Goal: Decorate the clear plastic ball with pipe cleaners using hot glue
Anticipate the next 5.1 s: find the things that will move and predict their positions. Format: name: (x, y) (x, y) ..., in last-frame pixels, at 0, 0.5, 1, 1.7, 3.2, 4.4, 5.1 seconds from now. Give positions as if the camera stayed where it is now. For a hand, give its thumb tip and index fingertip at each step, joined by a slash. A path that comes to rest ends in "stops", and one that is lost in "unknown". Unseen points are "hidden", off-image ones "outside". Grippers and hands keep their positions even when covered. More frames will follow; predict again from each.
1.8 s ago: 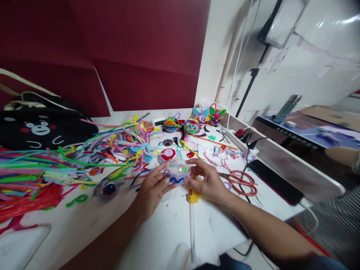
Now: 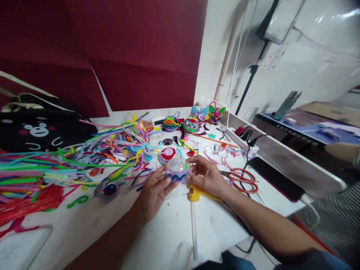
clear plastic ball with blue and purple pipe cleaners: (178, 170) (177, 169) (176, 167) (166, 161) (162, 160) (168, 162) (168, 162)
yellow hot glue gun: (196, 193) (196, 193) (196, 193) (196, 193) (200, 186) (195, 181) hidden
left hand: (173, 178)/(170, 164) (173, 177)/(171, 165) (171, 176)/(168, 164) (162, 170)/(158, 162) (160, 168)/(154, 158) (168, 174)/(161, 160) (167, 174)/(161, 160)
right hand: (187, 179)/(187, 163) (186, 179)/(187, 164) (185, 179)/(186, 162) (202, 180)/(198, 176) (215, 195)/(205, 183) (200, 198)/(201, 194) unknown

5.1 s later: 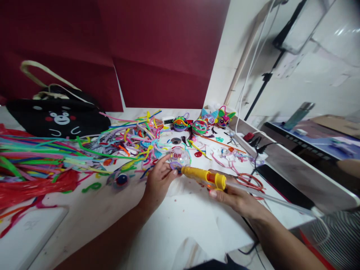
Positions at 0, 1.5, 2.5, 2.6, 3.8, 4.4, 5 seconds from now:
yellow hot glue gun: hidden (202, 183) (206, 188) (207, 185) (196, 200) stops

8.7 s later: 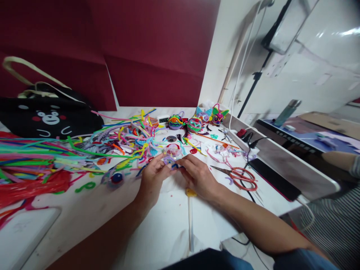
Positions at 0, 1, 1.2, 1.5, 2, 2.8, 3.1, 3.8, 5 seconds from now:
left hand: (173, 163)/(167, 153) (169, 162)/(166, 159) (169, 163)/(166, 159) (169, 163)/(165, 160) (169, 164)/(164, 163) (167, 164)/(166, 160) (167, 164)/(166, 160) (166, 164)/(168, 159) (167, 165)/(169, 157)
right hand: (182, 169)/(174, 166) (183, 166)/(179, 165) (183, 166)/(179, 165) (183, 166)/(179, 166) (184, 167)/(179, 166) (183, 167)/(179, 166) (183, 167)/(179, 166) (184, 165)/(179, 168) (187, 167)/(179, 171)

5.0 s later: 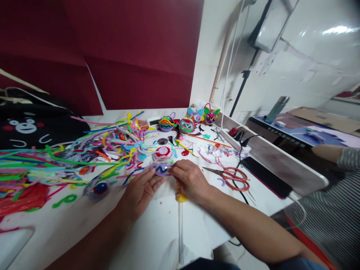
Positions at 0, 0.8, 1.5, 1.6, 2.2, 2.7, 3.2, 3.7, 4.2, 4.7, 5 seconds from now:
left hand: (156, 170)/(157, 162) (156, 171)/(154, 167) stops

